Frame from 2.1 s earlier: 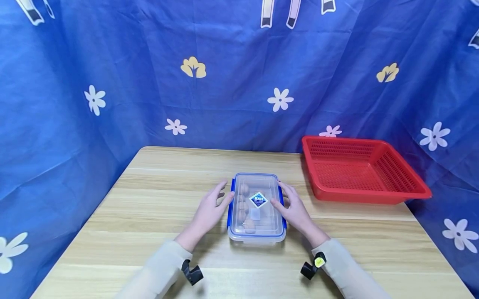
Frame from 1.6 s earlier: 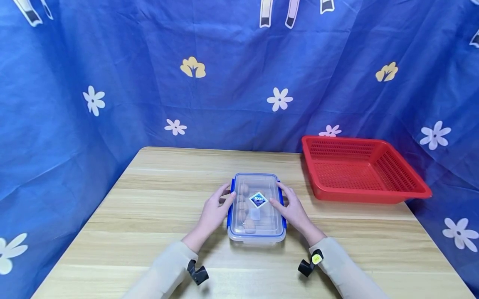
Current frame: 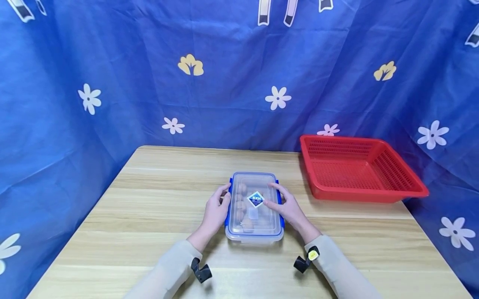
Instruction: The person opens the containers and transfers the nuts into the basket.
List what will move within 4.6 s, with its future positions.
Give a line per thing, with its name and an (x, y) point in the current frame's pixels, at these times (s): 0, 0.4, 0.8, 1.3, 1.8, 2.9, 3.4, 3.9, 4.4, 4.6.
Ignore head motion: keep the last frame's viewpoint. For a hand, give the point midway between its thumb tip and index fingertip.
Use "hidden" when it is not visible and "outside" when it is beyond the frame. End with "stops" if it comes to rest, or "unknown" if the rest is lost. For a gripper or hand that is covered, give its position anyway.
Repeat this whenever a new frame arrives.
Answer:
left hand: (217, 189) (217, 189) (216, 189) (210, 194) (203, 191) (221, 191) stops
right hand: (254, 193) (254, 192) (254, 192) (253, 193) (254, 192) (254, 192) (254, 192) (257, 189) (264, 187) (264, 187)

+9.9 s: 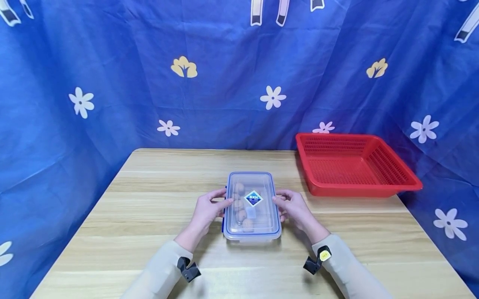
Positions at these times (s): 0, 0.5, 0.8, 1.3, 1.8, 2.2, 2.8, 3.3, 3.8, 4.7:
clear plastic lid with blue seal: (252, 205) (252, 204) (252, 203) (252, 198) (248, 192) (238, 187) (219, 185) (203, 189) (187, 185) (181, 187)
left hand: (217, 196) (217, 195) (218, 193) (216, 189) (211, 183) (200, 180) (182, 178) (164, 181) (147, 182) (137, 195)
right hand: (260, 198) (260, 196) (262, 195) (261, 190) (259, 183) (249, 178) (233, 179) (217, 184) (205, 182) (204, 178)

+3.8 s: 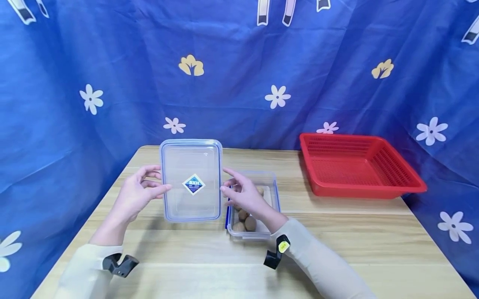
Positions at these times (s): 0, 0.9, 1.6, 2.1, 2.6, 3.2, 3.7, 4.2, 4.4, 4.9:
clear plastic lid with blue seal: (192, 181) (187, 182) (189, 195) (182, 195) (176, 200) (167, 212) (165, 215) stops
left hand: (153, 176) (144, 189) (140, 198) (133, 193) (132, 186) (130, 199) (128, 201) (129, 202) (129, 202) (123, 199)
right hand: (209, 178) (208, 174) (203, 187) (198, 190) (192, 193) (180, 204) (178, 212) (178, 215) (178, 216) (180, 211)

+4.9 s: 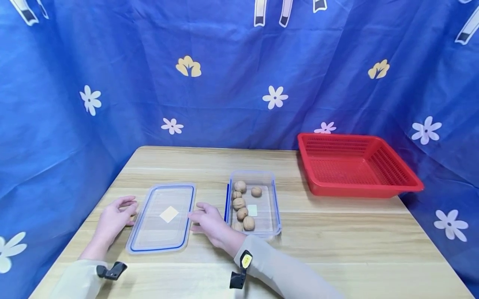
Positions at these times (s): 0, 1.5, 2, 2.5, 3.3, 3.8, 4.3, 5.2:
left hand: (121, 201) (159, 187) (172, 186) (185, 189) (205, 196) (215, 200) stops
right hand: (178, 211) (203, 189) (220, 183) (236, 181) (243, 181) (240, 184) (242, 188) (237, 199)

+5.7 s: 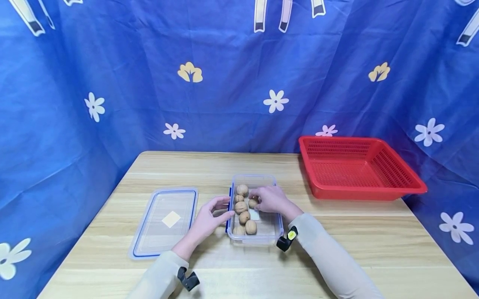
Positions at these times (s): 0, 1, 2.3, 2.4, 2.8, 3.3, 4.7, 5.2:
walnut: (253, 203) (251, 198) (264, 185) (266, 183) (276, 177) (298, 166) (317, 163) (317, 163)
right hand: (239, 204) (237, 199) (250, 187) (252, 185) (263, 178) (284, 167) (315, 166) (310, 163)

